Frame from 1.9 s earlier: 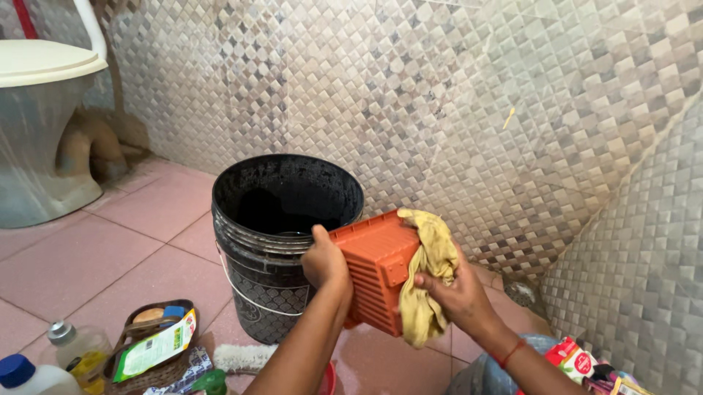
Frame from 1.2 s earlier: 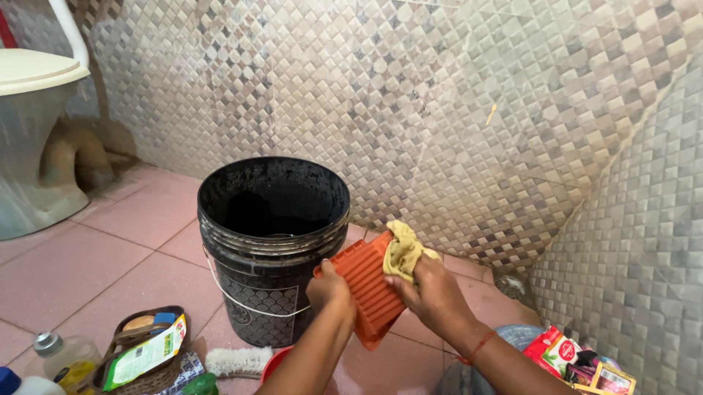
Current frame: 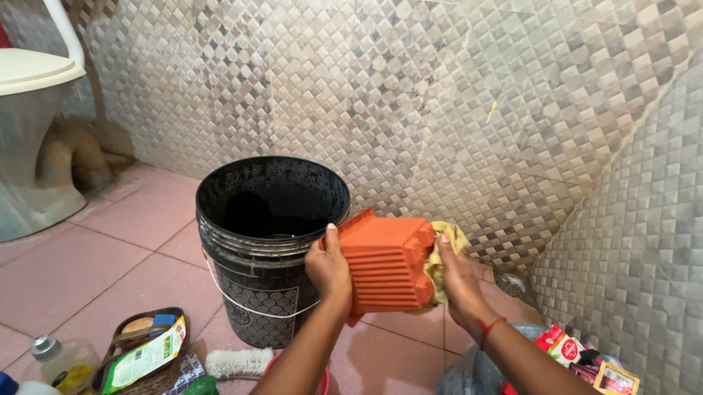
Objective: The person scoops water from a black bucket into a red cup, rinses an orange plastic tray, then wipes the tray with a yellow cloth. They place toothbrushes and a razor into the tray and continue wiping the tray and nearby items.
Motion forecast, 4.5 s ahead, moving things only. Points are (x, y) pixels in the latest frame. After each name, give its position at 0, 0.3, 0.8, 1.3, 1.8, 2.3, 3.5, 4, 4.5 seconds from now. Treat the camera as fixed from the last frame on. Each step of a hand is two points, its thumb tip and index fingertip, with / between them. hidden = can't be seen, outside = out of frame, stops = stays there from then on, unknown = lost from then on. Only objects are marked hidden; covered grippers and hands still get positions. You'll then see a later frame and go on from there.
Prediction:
orange plastic tray: (382, 264) (391, 262) (397, 275) (415, 267) (394, 258) (392, 278) (414, 268) (415, 281) (422, 254)
yellow cloth: (445, 255) (443, 287) (447, 305) (461, 246) (448, 253) (442, 244) (437, 252) (426, 259) (416, 266)
left hand: (330, 226)/(337, 235) (325, 233)/(339, 240) (335, 259)/(351, 261) (364, 244)/(362, 261) (388, 275)/(365, 259) (337, 264)/(376, 264) (368, 263)/(396, 272) (367, 263)/(388, 268) (359, 257)/(382, 264)
right hand: (445, 242)/(428, 247) (456, 232)/(432, 237) (445, 259)/(434, 264) (444, 240)/(469, 250) (440, 231)/(454, 251) (447, 201)/(439, 189) (402, 258)/(403, 254) (419, 247)/(415, 257) (397, 281)/(401, 277)

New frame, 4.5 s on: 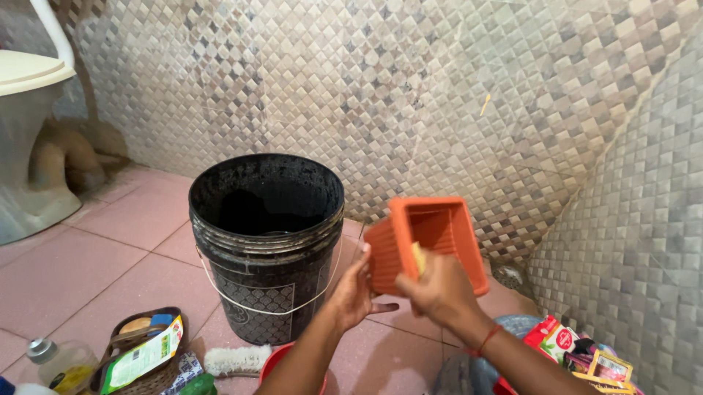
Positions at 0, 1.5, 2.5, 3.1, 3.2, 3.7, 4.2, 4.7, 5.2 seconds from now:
orange plastic tray: (425, 247) (391, 273) (374, 256) (405, 268) (405, 268) (434, 278) (415, 275) (404, 303) (399, 259)
yellow cloth: (418, 259) (371, 282) (416, 264) (384, 275) (382, 280) (380, 277) (378, 274) (412, 285) (387, 261)
left hand: (362, 251)/(385, 258) (351, 242)/(390, 251) (350, 240)/(385, 235) (364, 252)/(395, 251) (366, 255)/(397, 255) (378, 255)/(429, 275) (357, 254)/(401, 262) (349, 266)/(399, 283) (345, 244)/(387, 238)
right hand: (400, 275)/(404, 270) (356, 334)/(360, 290) (429, 249)/(443, 225) (389, 277)/(383, 245) (390, 269)/(393, 252) (393, 283)/(384, 274) (376, 264)/(374, 252) (412, 262)/(402, 242) (408, 259)/(404, 241)

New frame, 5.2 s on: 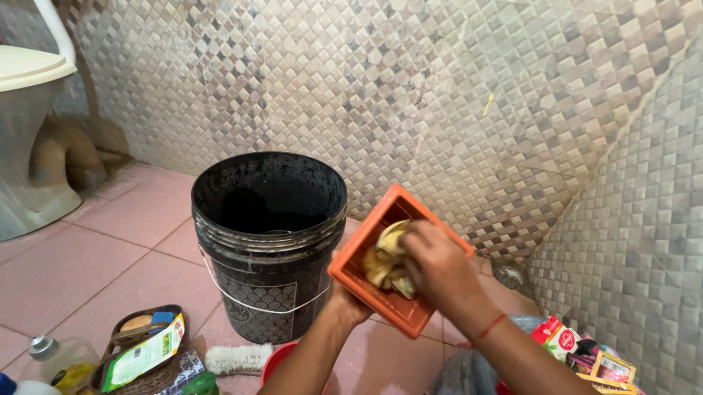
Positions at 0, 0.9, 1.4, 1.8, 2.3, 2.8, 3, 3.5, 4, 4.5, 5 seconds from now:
orange plastic tray: (400, 259) (424, 276) (418, 273) (413, 281) (400, 263) (382, 257) (375, 252) (399, 240) (394, 252) (428, 243) (419, 253)
yellow cloth: (389, 261) (384, 281) (388, 267) (386, 291) (376, 282) (391, 295) (391, 278) (390, 259) (382, 290) (408, 280) (458, 220)
left hand: (346, 244)/(387, 238) (364, 254)/(412, 261) (351, 258)/(397, 274) (355, 254)/(393, 263) (344, 248)/(377, 245) (325, 242)/(360, 236) (321, 251)/(353, 251) (340, 229)/(382, 241) (356, 249)/(360, 248) (391, 258)/(391, 243) (384, 254)/(384, 227)
right hand: (409, 259)/(406, 241) (385, 287)/(385, 267) (404, 286)/(414, 278) (390, 306)/(398, 304) (383, 304)/(380, 293) (413, 301)/(407, 282) (407, 283)/(408, 261) (397, 288)/(398, 269) (389, 319)/(387, 285) (402, 298)/(418, 276) (453, 237)/(466, 220)

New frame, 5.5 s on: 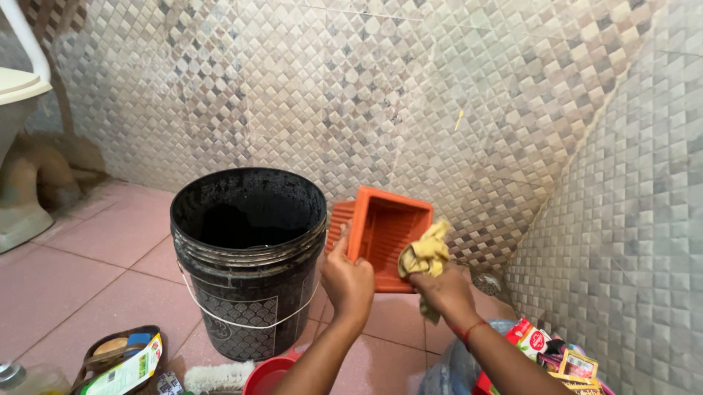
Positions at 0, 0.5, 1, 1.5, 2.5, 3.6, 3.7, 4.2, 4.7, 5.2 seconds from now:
orange plastic tray: (382, 238) (389, 245) (395, 247) (396, 246) (438, 282) (413, 274) (407, 284) (410, 322) (396, 297) (407, 304)
yellow cloth: (426, 257) (435, 254) (452, 254) (462, 253) (399, 285) (412, 285) (424, 257) (418, 270) (417, 250) (419, 256)
left hand: (356, 261)/(348, 223) (364, 260)/(358, 225) (375, 263)/(375, 226) (358, 264)/(358, 235) (392, 269)/(393, 256) (369, 268)/(375, 251) (366, 269)/(376, 251) (385, 279)/(391, 269) (383, 265)/(391, 247) (383, 284)/(395, 254)
right hand: (413, 279)/(421, 282) (418, 271)/(421, 271) (427, 263)/(433, 256) (460, 262)/(484, 250) (399, 288)/(398, 275) (415, 280)/(416, 256) (427, 263)/(432, 238) (421, 271)/(411, 248) (425, 251)/(424, 230) (428, 258)/(434, 234)

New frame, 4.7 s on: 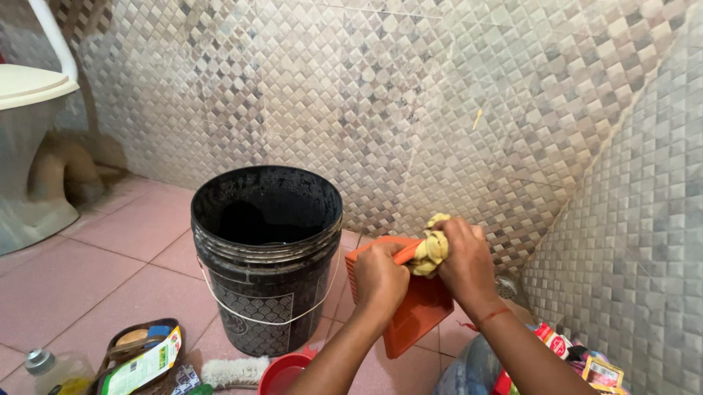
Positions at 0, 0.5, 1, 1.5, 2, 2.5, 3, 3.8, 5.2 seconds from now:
orange plastic tray: (409, 294) (419, 302) (392, 258) (405, 283) (400, 318) (394, 348) stops
yellow cloth: (429, 248) (432, 254) (440, 241) (441, 310) (466, 260) (413, 268) (465, 271) outside (470, 315)
left hand: (395, 263)/(403, 245) (394, 282)/(407, 252) (381, 244)/(380, 207) (372, 272)/(363, 235) (361, 308)/(359, 291) (366, 353)/(365, 340) (386, 298)/(361, 291) outside/(579, 342) (464, 314)/(470, 295)
right hand: (438, 249)/(437, 228) (440, 256)/(447, 232) (445, 241)/(454, 227) (435, 311)/(428, 304) (467, 263)/(478, 257) (415, 273)/(417, 258) (468, 277)/(468, 267) outside/(691, 348) (655, 296)/(646, 295)

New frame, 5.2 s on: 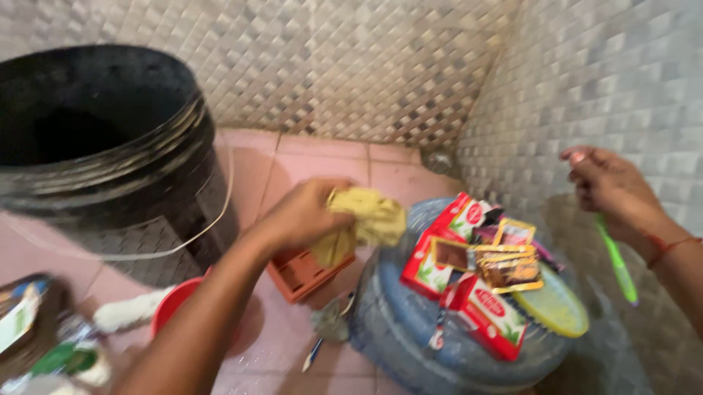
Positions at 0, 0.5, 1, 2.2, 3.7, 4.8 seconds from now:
yellow cloth: (360, 219) (245, 334) (230, 388) (211, 324) (285, 314) (419, 301)
green and purple toothbrush: (610, 244) (298, 247) (266, 302) (281, 313) (302, 246) (302, 246)
left hand: (351, 220)/(362, 196) (265, 297)/(266, 293) (252, 358)/(242, 360) (192, 284)/(198, 273) (291, 280)/(304, 276) (451, 257)/(442, 251)
right hand: (572, 157)/(563, 158) (283, 198)/(277, 212) (312, 246)/(302, 244) (268, 291)/(261, 285) (446, 169)/(448, 166) (500, 241)/(482, 217)

